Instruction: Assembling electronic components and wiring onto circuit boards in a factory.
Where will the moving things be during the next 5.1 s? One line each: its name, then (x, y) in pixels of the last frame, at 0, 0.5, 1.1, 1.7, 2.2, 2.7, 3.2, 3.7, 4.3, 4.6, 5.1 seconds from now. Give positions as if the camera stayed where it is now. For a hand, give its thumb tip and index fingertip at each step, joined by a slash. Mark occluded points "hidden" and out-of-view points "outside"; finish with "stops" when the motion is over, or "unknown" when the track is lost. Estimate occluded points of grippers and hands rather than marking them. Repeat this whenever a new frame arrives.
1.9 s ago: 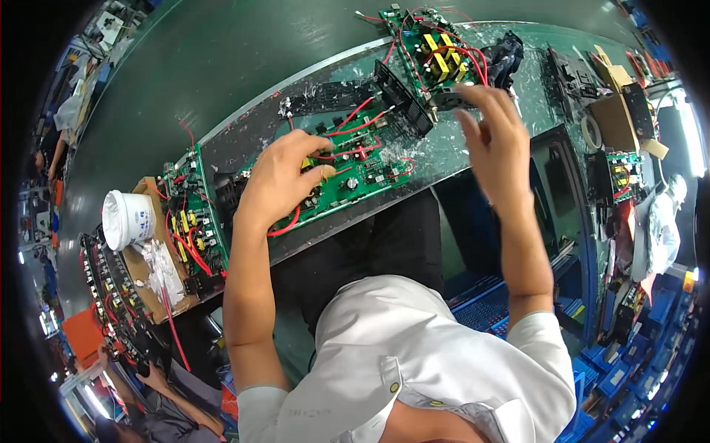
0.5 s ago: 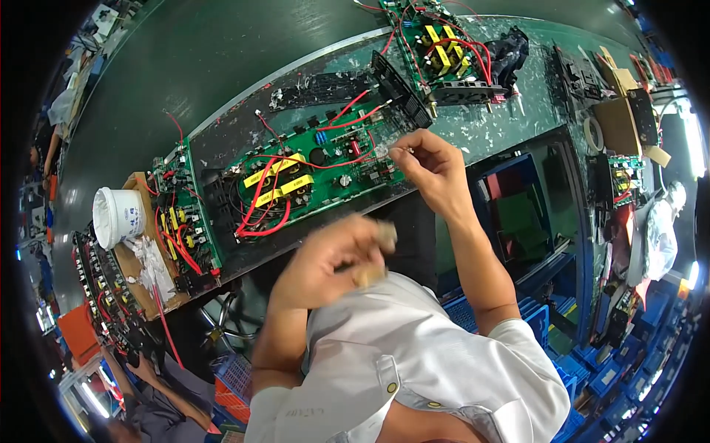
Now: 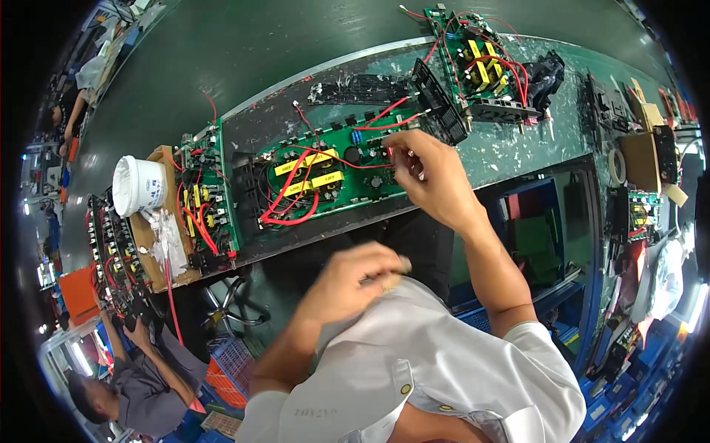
black vented end panel: (439, 102) (439, 102) (432, 93) (430, 91) (430, 91) (430, 91) (430, 91) (430, 91) (430, 91) (407, 79) (416, 101)
thin red jumper wire: (357, 166) (398, 162) (394, 137) (394, 135) (401, 154) (185, 97) (211, 111) stops
left hand: (395, 283)/(402, 267) (378, 166)/(381, 159) (377, 143)/(377, 138) (373, 138)/(373, 135) (383, 158)/(386, 152) (194, 119)/(171, 117) (407, 165)/(416, 125) (407, 165)/(409, 156) (401, 164)/(403, 150) (389, 153)/(390, 140) (377, 115)/(375, 105)
right hand: (399, 161)/(392, 147) (425, 162)/(423, 154) (427, 135)/(417, 108) (439, 139)/(441, 135) (425, 143)/(423, 122) (428, 151)/(436, 152) (443, 155)/(428, 141) (428, 154)/(425, 143) (433, 143)/(436, 125) (406, 88)/(411, 67) (406, 89)/(399, 76)

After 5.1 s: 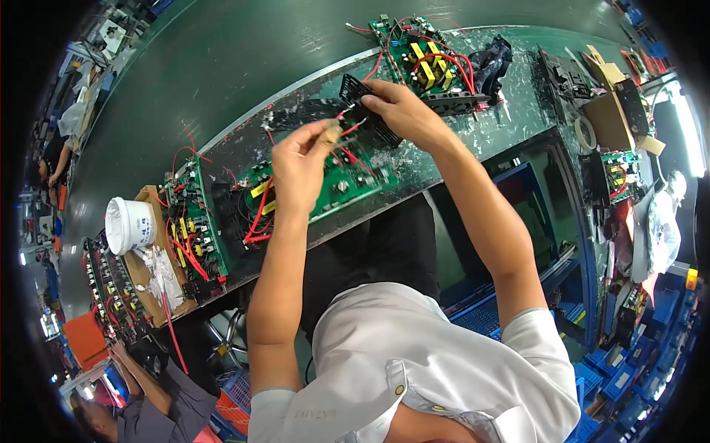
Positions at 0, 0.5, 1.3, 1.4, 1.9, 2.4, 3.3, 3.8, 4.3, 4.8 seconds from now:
black vented end panel: (369, 111) (371, 117) (358, 117) (358, 118) (360, 120) (359, 121) (360, 113) (360, 113) (364, 114) (365, 116)
left hand: (335, 130)/(333, 121) (324, 132)/(319, 122) (338, 123)/(334, 114) (339, 123)/(335, 114) (336, 127)/(334, 116) (332, 127)/(333, 116) (334, 130)/(320, 98) (356, 143)/(356, 120) (336, 126)/(332, 113) (337, 125)/(335, 113)
right hand: (360, 102)/(354, 91) (378, 127)/(367, 99) (368, 129)/(357, 105) (368, 132)/(357, 107) (369, 132)/(357, 107) (368, 134)/(358, 107) (357, 129)/(365, 112) (361, 133)/(365, 129) (361, 131)/(357, 86) (366, 130)/(355, 97)

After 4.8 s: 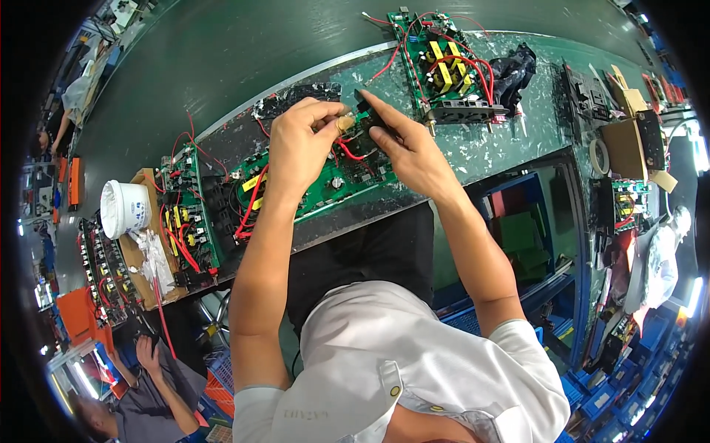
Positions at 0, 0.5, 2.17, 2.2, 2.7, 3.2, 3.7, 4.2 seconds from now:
long green circuit board with yellow transformers: (328, 175) (328, 175) (304, 175) (303, 176) (296, 173) stops
black vented end panel: (373, 119) (373, 118) (393, 128) (389, 130) (387, 125) stops
left hand: (343, 123)/(341, 109) (349, 122)/(344, 110) (231, 204)/(214, 183) (229, 216)/(211, 195) (232, 154)/(225, 139) (283, 171)/(283, 143) (317, 190)/(312, 170) (325, 196)/(314, 161)
right hand: (372, 132)/(364, 94) (372, 132)/(364, 95) (392, 119)/(392, 84) (394, 114)/(395, 76) (299, 144)/(288, 141) (367, 164)/(366, 154) (355, 146)/(349, 149) (334, 190)/(334, 192)

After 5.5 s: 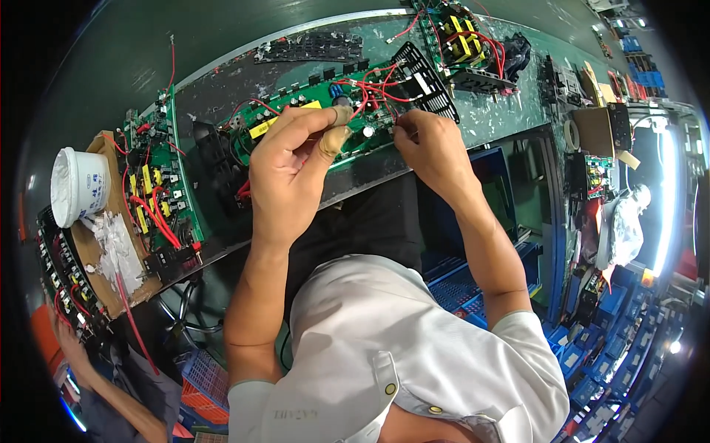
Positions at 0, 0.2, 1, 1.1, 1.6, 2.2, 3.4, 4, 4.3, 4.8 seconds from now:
glue tube wrapped in black cloth: (515, 56) (515, 56) (515, 56) (515, 56) (515, 56) (515, 56) (515, 56) (522, 67) (554, 107) (518, 138)
left hand: (344, 135)/(342, 113) (346, 135)/(344, 113) (359, 140)/(354, 120) (355, 137)/(357, 122) (363, 149)/(354, 128) (367, 168)/(375, 146) (363, 174)/(366, 151) (363, 173)/(366, 150) (357, 169)/(358, 146) (364, 170)/(369, 149)
right hand: (398, 130)/(402, 125) (394, 127)/(403, 129) (392, 120)/(381, 125) (389, 129)/(379, 130) (378, 150)/(374, 136) (413, 120)/(413, 120) (525, 67)/(529, 74) (516, 71)/(519, 79) (543, 109)/(539, 116) (507, 138)/(497, 138)

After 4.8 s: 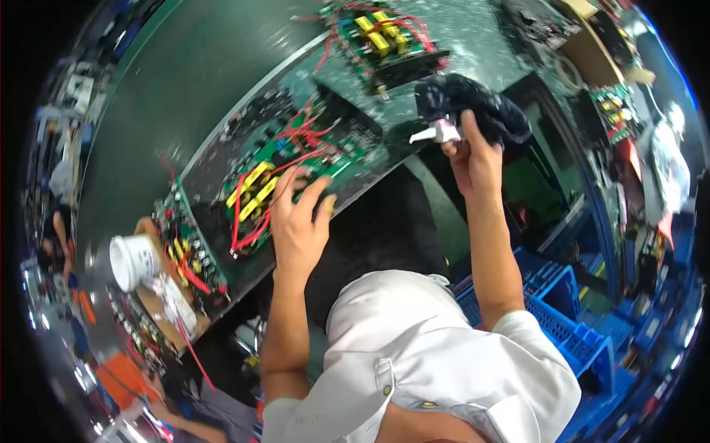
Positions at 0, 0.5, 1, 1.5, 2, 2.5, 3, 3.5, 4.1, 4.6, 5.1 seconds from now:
glue tube wrapped in black cloth: (468, 109) (418, 153) (420, 160) (421, 160) (421, 160) (476, 100) (467, 25) (459, 24) stops
black strip stained with white paste: (255, 114) (255, 114) (255, 114) (255, 114) (255, 114) (255, 114) (255, 114) (255, 114) (263, 110) (256, 111) (260, 139)
left hand: (328, 201)/(323, 182) (325, 185)/(316, 146) (326, 177)/(313, 149) (327, 178)/(313, 150) (329, 220)/(325, 200) (346, 271)/(339, 260) (344, 269)/(341, 256) (203, 231)/(190, 218) (270, 193)/(249, 174) (306, 207)/(275, 162) (303, 203)/(272, 168)
right hand: (465, 112)/(456, 117) (390, 159)/(389, 150) (398, 164)/(389, 155) (400, 167)/(391, 158) (401, 172)/(390, 160) (461, 116)/(466, 111) (472, 39)/(478, 38) (382, 58)/(363, 38) (271, 113)/(267, 90) (260, 116)/(248, 104) (268, 133)/(255, 136)

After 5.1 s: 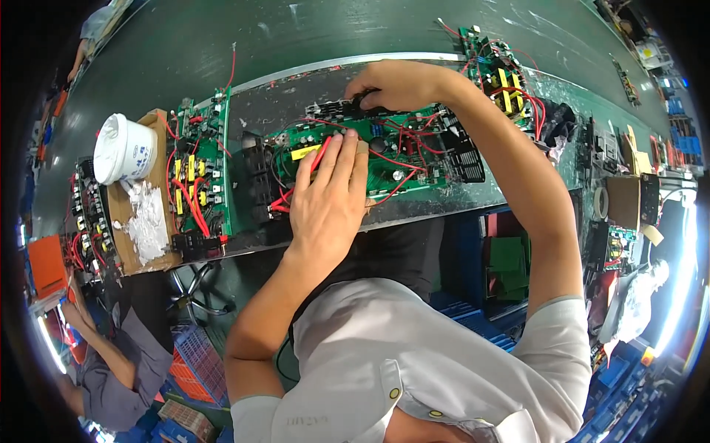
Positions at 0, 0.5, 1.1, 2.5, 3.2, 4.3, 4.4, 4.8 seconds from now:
long green circuit board with yellow transformers: (366, 164) (366, 164) (366, 164) (366, 164) (360, 152) (355, 143) (360, 144) (359, 148)
black strip stained with white paste: (353, 109) (340, 121) (341, 116) (355, 207) (352, 190) (359, 185) stops
left hand: (363, 196)/(360, 148) (365, 192)/(363, 149) (359, 178)/(359, 144) (327, 196)/(319, 160) (327, 197)/(312, 181) (333, 189)/(313, 171) (334, 190)/(314, 170) (329, 188)/(304, 175)
right hand: (365, 109)/(346, 101) (372, 117)/(353, 110) (371, 111)/(352, 105) (404, 208)/(386, 196) (370, 187)/(377, 170) (379, 178)/(392, 163) (377, 177)/(393, 162) (377, 183)/(379, 168)

